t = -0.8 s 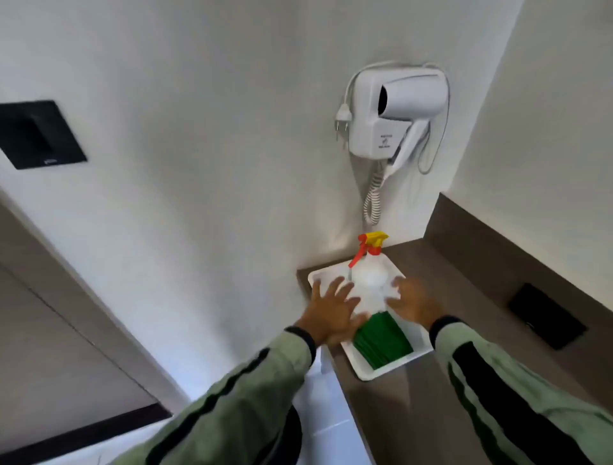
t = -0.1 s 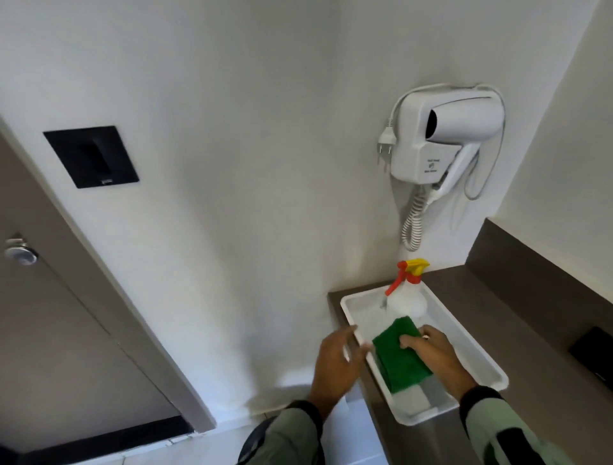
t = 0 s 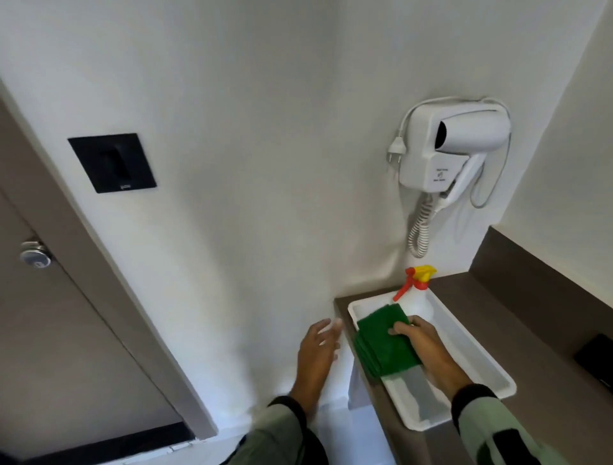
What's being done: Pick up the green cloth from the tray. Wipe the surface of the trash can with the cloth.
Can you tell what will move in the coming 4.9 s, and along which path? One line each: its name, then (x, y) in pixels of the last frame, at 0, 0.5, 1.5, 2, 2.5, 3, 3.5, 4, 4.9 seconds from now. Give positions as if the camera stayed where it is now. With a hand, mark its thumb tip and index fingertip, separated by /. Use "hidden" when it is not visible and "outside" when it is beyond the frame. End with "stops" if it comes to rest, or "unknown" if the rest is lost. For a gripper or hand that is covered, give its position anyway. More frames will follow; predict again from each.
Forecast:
green cloth: (385, 340) (290, 438) outside outside outside outside (265, 445) (285, 460) outside
black pedal trash can: (311, 453) (311, 453) (311, 453) outside (249, 463) (250, 456) (252, 458) (251, 463) outside
left hand: (342, 321)/(335, 320) (298, 417)/(292, 414) outside (252, 461)/(233, 436) (247, 448)/(225, 429) (249, 434)/(233, 418) (254, 451)/(237, 428) outside/(244, 440) (275, 460)/(245, 445)
right hand: (390, 332)/(392, 327) (302, 420)/(300, 428) outside outside outside outside/(301, 464) (270, 463)/(265, 437) outside/(291, 452) outside/(294, 460)

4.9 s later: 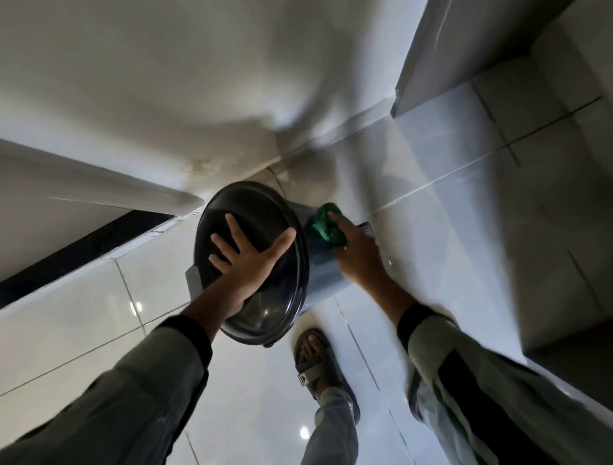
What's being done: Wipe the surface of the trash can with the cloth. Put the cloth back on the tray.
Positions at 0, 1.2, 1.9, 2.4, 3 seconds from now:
green cloth: (328, 225) (348, 276) (337, 268) (406, 291) (502, 299)
black pedal trash can: (276, 259) (279, 327) (281, 328) (319, 330) outside
left hand: (295, 229)/(233, 216) (294, 332)/(219, 294) (300, 361)/(236, 290) (376, 316)/(312, 287) outside/(497, 287)
right hand: (340, 246)/(330, 211) (364, 296)/(350, 265) (353, 286)/(338, 259) (403, 306)/(409, 286) outside/(551, 276)

